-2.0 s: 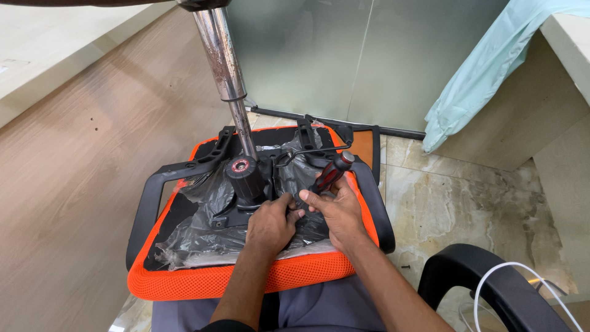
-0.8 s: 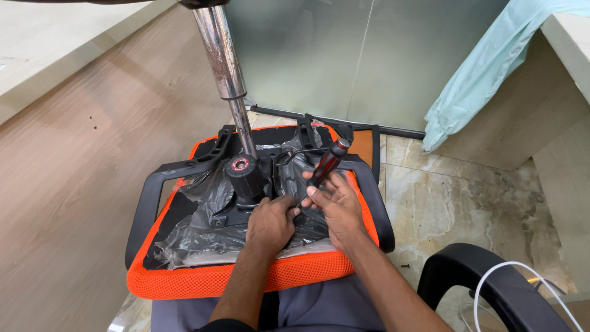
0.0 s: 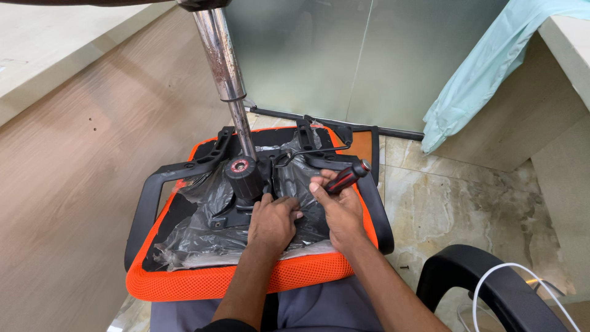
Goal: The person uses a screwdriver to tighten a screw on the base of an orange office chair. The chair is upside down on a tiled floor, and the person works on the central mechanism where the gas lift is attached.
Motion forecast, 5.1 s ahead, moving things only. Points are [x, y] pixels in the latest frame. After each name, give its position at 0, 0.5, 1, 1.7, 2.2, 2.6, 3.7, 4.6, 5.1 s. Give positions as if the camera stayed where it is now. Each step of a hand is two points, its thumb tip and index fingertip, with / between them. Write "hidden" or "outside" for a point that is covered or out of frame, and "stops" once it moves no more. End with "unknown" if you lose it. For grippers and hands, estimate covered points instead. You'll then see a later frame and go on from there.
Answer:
red and black screwdriver: [334, 186] [324, 175] [327, 178] [328, 181] [325, 184] [320, 177] [335, 187] [318, 210] [320, 208]
left hand: [300, 212]/[297, 209] [302, 209]/[297, 206] [299, 210]/[298, 204] [306, 215]/[294, 209] [305, 208]/[297, 207] [305, 209]/[295, 201] [305, 213]/[298, 208] [252, 201]/[232, 166] [264, 183]/[253, 162]
right hand: [313, 186]/[322, 172] [309, 190]/[316, 174] [309, 189]/[319, 168] [307, 188]/[318, 176] [299, 193]/[308, 187] [301, 194]/[306, 180] [305, 187]/[310, 185] [292, 208]/[295, 202] [290, 203]/[293, 203]

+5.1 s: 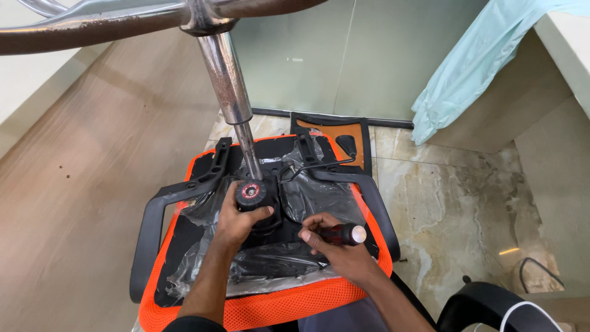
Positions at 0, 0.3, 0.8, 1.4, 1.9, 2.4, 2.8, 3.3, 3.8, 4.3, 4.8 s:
red and black screwdriver: [334, 234] [327, 215] [303, 208] [300, 212] [314, 191] [253, 141] [303, 88] [303, 122] [322, 198] [310, 195] [321, 202]
left hand: [272, 211]/[256, 187] [268, 213]/[254, 191] [261, 222]/[236, 198] [266, 226]/[240, 209] [280, 233]/[275, 232] [283, 235]/[282, 230] [282, 235]/[281, 228] [278, 235]/[278, 222] [277, 236]/[279, 225] [277, 241]/[276, 218] [280, 238]/[286, 209]
right hand: [304, 233]/[304, 230] [302, 215]/[305, 213] [282, 211]/[290, 192] [279, 209]/[284, 208] [317, 187]/[308, 184] [303, 165]/[296, 143] [332, 125]/[336, 98] [340, 144]/[350, 122] [324, 191]/[335, 185] [295, 201]/[303, 196] [307, 202]/[313, 201]

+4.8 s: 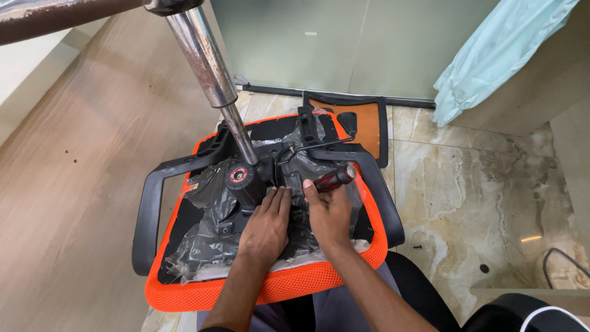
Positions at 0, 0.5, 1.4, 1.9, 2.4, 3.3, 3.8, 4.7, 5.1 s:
red and black screwdriver: [323, 184] [310, 186] [313, 187] [316, 175] [310, 194] [313, 185] [311, 202] [312, 188] [303, 190]
left hand: [280, 219]/[286, 189] [280, 213]/[284, 201] [282, 210]/[281, 203] [278, 213]/[282, 195] [282, 210]/[284, 195] [284, 211]/[288, 190] [282, 207]/[285, 195] [276, 213]/[282, 199] [278, 208]/[281, 198]
right hand: [307, 183]/[314, 182] [295, 195]/[298, 183] [292, 195]/[301, 178] [302, 187]/[310, 173] [294, 201]/[303, 172] [298, 197]/[305, 182] [287, 200]/[298, 186] [292, 193]/[301, 182] [287, 204]/[297, 186]

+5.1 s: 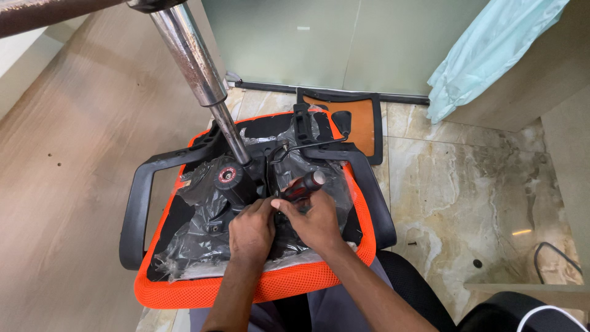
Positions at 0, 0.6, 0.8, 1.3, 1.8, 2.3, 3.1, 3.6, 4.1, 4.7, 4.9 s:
red and black screwdriver: [297, 190] [296, 190] [293, 192] [287, 193] [271, 200] [258, 217] [255, 218] [266, 213] [264, 206] [262, 203] [271, 198]
left hand: [271, 209]/[274, 198] [272, 207]/[273, 200] [268, 210]/[270, 203] [263, 211]/[256, 207] [250, 210]/[242, 206] [244, 216]/[239, 209] [247, 217]/[241, 209] [249, 217]/[243, 214] [248, 214]/[244, 212] [246, 211]/[243, 210] [245, 209]/[243, 208]
right hand: [280, 205]/[290, 186] [281, 197]/[293, 175] [277, 203]/[294, 192] [280, 202]/[290, 193] [257, 211]/[272, 191] [281, 244]/[267, 225] [259, 238]/[261, 211] [282, 227]/[278, 204] [266, 213]/[272, 187] [270, 209]/[264, 181] [261, 204]/[274, 188]

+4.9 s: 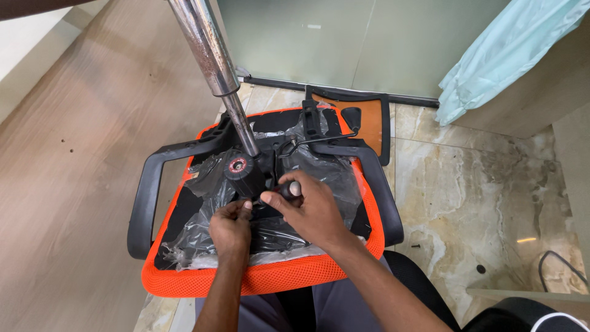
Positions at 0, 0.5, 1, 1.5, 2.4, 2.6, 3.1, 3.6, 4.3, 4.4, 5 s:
red and black screwdriver: [277, 194] [279, 194] [290, 188] [282, 189] [277, 195] [272, 200] [268, 201] [270, 198] [287, 187] [285, 185] [278, 186]
left hand: [249, 204]/[247, 204] [249, 200]/[243, 208] [252, 200]/[251, 205] [260, 208]/[250, 205] [257, 206]/[256, 200] [257, 207]/[258, 196] [260, 208]/[258, 197] [258, 209]/[255, 196] [267, 206]/[263, 200] [267, 204]/[264, 199] [260, 202]/[256, 198]
right hand: [267, 199]/[279, 183] [266, 202]/[276, 187] [273, 192]/[282, 181] [269, 198]/[277, 179] [267, 208]/[277, 173] [267, 208]/[266, 178] [278, 210]/[271, 192] [276, 210]/[280, 189] [288, 194]/[290, 171] [290, 197]/[290, 169] [276, 194]/[276, 174]

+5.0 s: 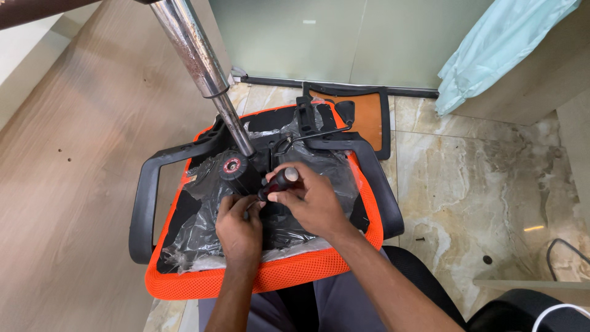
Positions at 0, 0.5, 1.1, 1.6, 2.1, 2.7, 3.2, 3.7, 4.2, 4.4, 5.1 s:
red and black screwdriver: [274, 185] [273, 188] [283, 188] [278, 189] [272, 194] [268, 201] [266, 203] [268, 209] [278, 210] [272, 209] [270, 208]
left hand: [259, 202]/[254, 198] [255, 204]/[253, 200] [259, 205]/[255, 202] [257, 205]/[257, 200] [258, 208]/[257, 201] [259, 208]/[256, 200] [253, 210]/[252, 200] [251, 212]/[255, 203] [254, 211]/[258, 205] stops
right hand: [272, 194]/[272, 173] [262, 201]/[268, 179] [269, 200]/[275, 183] [266, 204]/[274, 177] [267, 209]/[270, 183] [276, 207]/[281, 192] [289, 220]/[275, 202] [304, 226]/[279, 202] [288, 223]/[293, 213] [305, 230]/[282, 207] [302, 225]/[280, 208]

